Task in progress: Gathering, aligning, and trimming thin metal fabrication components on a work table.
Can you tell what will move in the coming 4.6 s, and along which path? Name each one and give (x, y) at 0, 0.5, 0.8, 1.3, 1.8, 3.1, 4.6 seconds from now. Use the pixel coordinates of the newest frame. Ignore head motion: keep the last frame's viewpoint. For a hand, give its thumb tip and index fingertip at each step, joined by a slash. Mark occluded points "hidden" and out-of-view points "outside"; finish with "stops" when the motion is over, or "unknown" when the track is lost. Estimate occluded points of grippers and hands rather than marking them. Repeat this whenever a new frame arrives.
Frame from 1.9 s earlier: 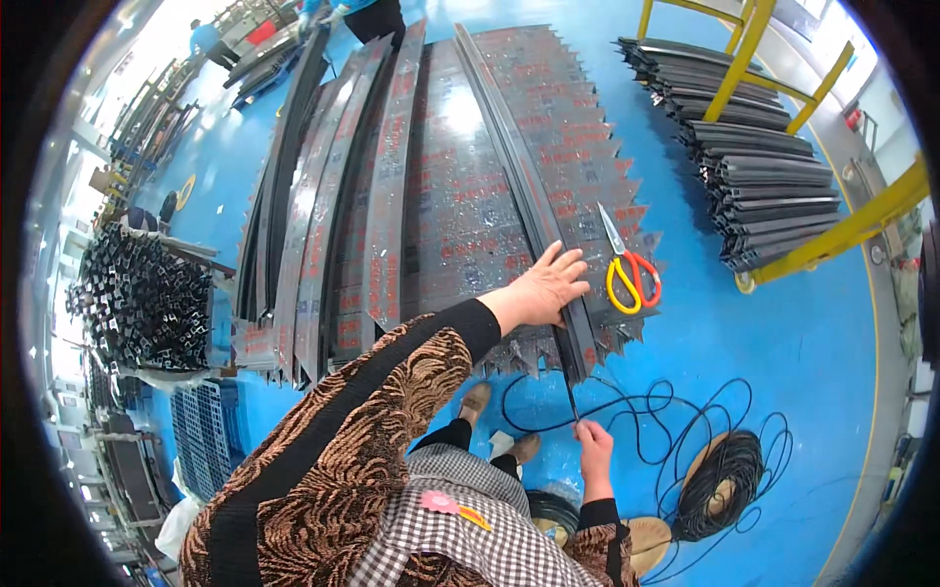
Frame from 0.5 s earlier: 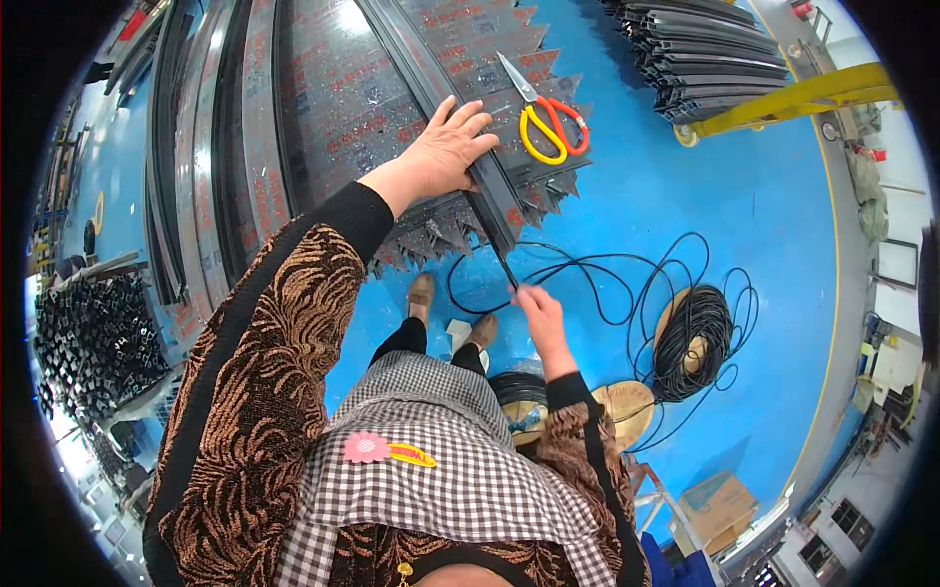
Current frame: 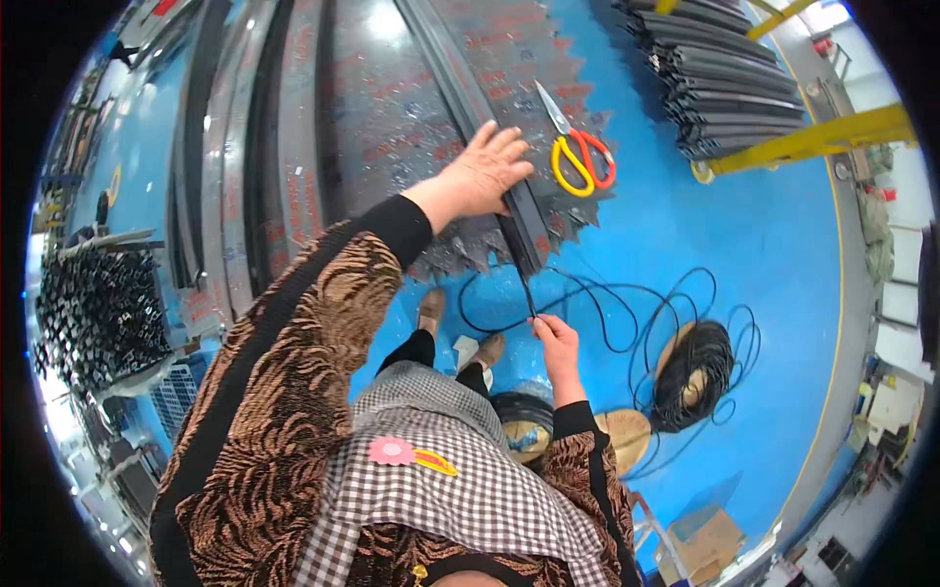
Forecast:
scissors with red and yellow handles: (571, 142) (571, 142) (571, 142) (571, 142) (571, 142) (571, 142) (627, 217)
long gray mitered metal profile: (467, 103) (458, 76) (463, 86) (471, 104) (464, 90) (475, 73) (459, 90)
black rubber seal strip: (532, 308) (532, 288) (535, 306) (532, 292) (534, 298) (538, 292) (545, 300)
left hand: (495, 204)/(525, 168) (504, 207)/(531, 172) (500, 209)/(533, 174) (502, 204)/(529, 170) (509, 207)/(530, 172) (533, 212)/(544, 183) (521, 209)/(540, 186)
right hand: (534, 316)/(529, 313) (534, 303)/(531, 300) (537, 320)/(537, 317) (534, 310)/(529, 308) (544, 314)/(542, 313) (557, 306)/(553, 303) (601, 244)/(632, 222)

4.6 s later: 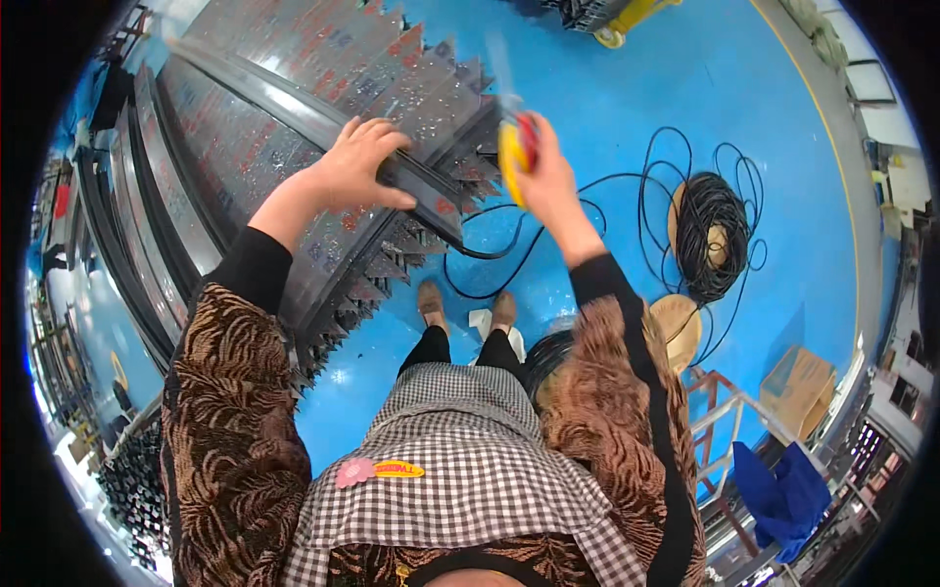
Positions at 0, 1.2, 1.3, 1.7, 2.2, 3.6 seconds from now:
scissors with red and yellow handles: (513, 125) (477, 316) (476, 317) (470, 325) (476, 324) (653, 406)
black rubber seal strip: (485, 255) (491, 257) (490, 259) (490, 255) (488, 256) (586, 384)
left hand: (407, 184)/(411, 152) (476, 260)/(508, 247) (477, 260)/(509, 246) (478, 260)/(512, 245) (478, 261)/(510, 245) (581, 399)/(589, 397)
right hand: (511, 165)/(530, 125) (463, 341)/(466, 310) (462, 342)/(464, 312) (456, 339)/(455, 316) (460, 337)/(465, 318) (633, 394)/(627, 367)

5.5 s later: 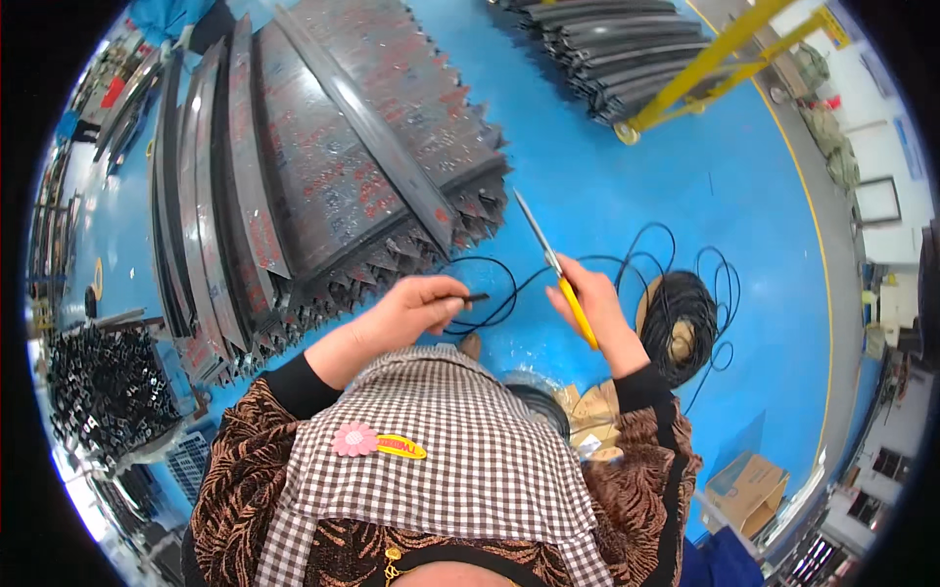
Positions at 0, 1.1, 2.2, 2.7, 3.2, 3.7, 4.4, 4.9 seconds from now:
scissors with red and yellow handles: (561, 276) (457, 130) stops
long gray mitered metal profile: (367, 125) (371, 95) (387, 123) stops
long gray mitered metal profile: (247, 161) (247, 161) (277, 122) (304, 125) (342, 151) (317, 161) stops
black rubber seal strip: (466, 299) (335, 256) (359, 179) (374, 275) (375, 300) (411, 299) (392, 328) (386, 269)
left hand: (456, 314)/(468, 307) (333, 264)/(344, 259) (309, 301)/(278, 267) (328, 205)/(326, 200) (343, 173)/(339, 178) (350, 280)/(362, 271) (384, 328)/(388, 328) (295, 171)/(303, 174)
right hand: (551, 299)/(553, 265) (421, 172)/(433, 152) (348, 209)/(351, 211) (390, 273)/(398, 273) (390, 297)/(397, 297) (398, 314)/(413, 327) (397, 357)/(393, 345) (379, 284)/(391, 281)

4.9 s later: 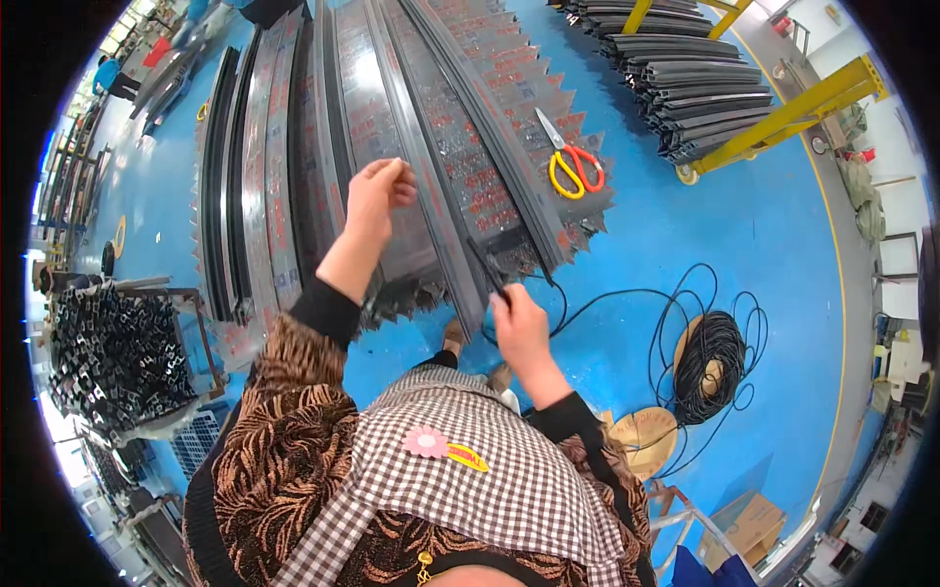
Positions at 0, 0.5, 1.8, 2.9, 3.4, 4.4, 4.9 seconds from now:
long gray mitered metal profile: (419, 154) (411, 134) hidden (413, 147) (432, 198) stops
black rubber seal strip: (499, 289) (536, 313) (603, 471) (572, 461) (530, 354) (521, 345) (527, 354)
left hand: (409, 168)/(417, 173) (423, 129)/(399, 132) unknown
right hand: (492, 304)/(502, 302) (495, 349)/(511, 342) (603, 467)/(605, 463) (571, 464)/(566, 457) (530, 367)/(529, 370) (521, 354)/(523, 365) (527, 357)/(523, 361)

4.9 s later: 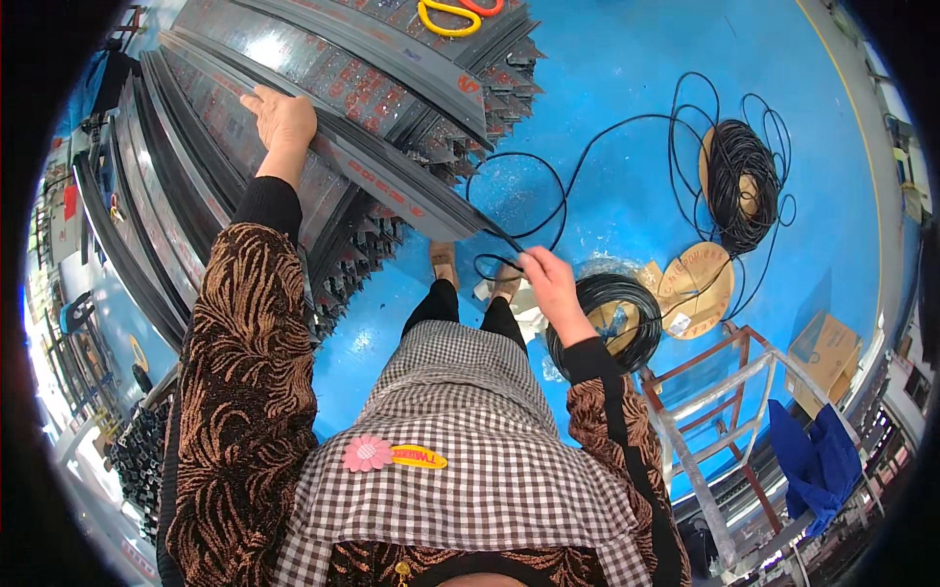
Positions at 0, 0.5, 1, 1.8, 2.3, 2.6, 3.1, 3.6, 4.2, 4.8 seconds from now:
long gray mitered metal profile: (319, 135) (321, 133) (315, 134) (319, 130) (316, 130) (315, 129) (321, 135) (321, 137) (339, 126) (316, 133)
black rubber seal strip: (514, 247) (492, 231) (511, 247) (525, 255) (507, 239) (518, 248) (495, 230) (517, 245) (522, 239) (533, 253)
right hand: (515, 251)/(514, 257) (505, 242)/(504, 252) (521, 257)/(521, 265) (527, 254)/(523, 261) (521, 252)/(518, 258) (528, 262)/(526, 262) (508, 243)/(506, 245) (525, 255)/(520, 260) (526, 250)/(521, 255) (542, 266)/(537, 267)

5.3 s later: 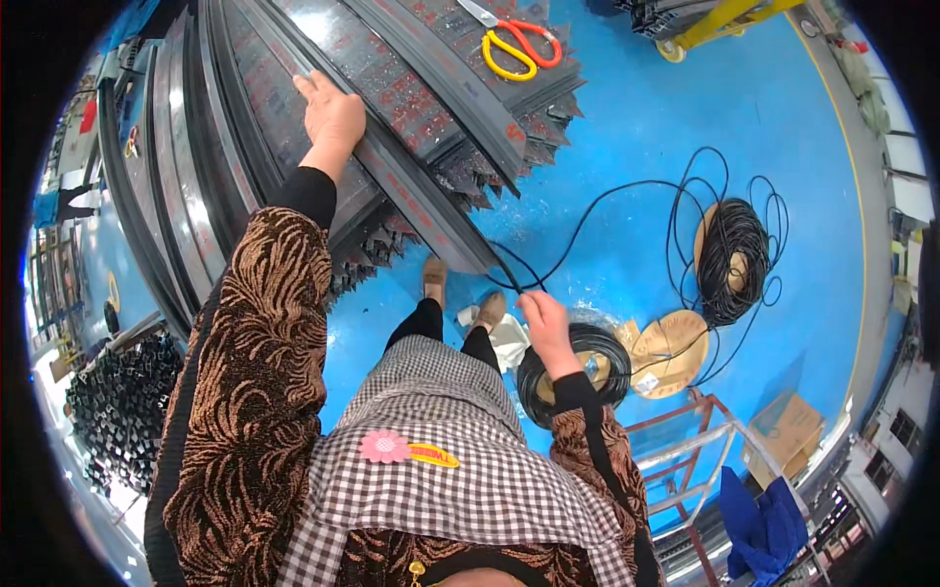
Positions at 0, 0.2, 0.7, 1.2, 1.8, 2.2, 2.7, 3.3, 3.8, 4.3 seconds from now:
scissors with red and yellow handles: (505, 35) (505, 35) (505, 35) (505, 35) (505, 35) (502, 33) (544, 35) (586, 286) stops
long gray mitered metal profile: (360, 135) (373, 135) (347, 105) (337, 98) (326, 105) (318, 111) (364, 133) (397, 158) stops
black rubber seal strip: (517, 288) (521, 275) (530, 287) (520, 278) (530, 254) (530, 254) (530, 254) (519, 279) stops
left hand: (346, 104)/(319, 83) (357, 101)/(336, 82) (357, 106)/(322, 81) (356, 112)/(323, 83) (348, 124)/(315, 92) (332, 133)/(304, 96) (341, 109)/(310, 80) (519, 294)/(517, 281) (529, 293)/(533, 286) (529, 295)/(528, 290)
right hand: (521, 301)/(519, 304) (526, 292)/(522, 293) (527, 298)/(525, 294) (517, 291)/(511, 272) (553, 238)/(548, 215) (530, 76)/(524, 44) (554, 83)/(546, 37) (607, 300)/(590, 278) (599, 297)/(580, 275) (597, 297)/(583, 276)

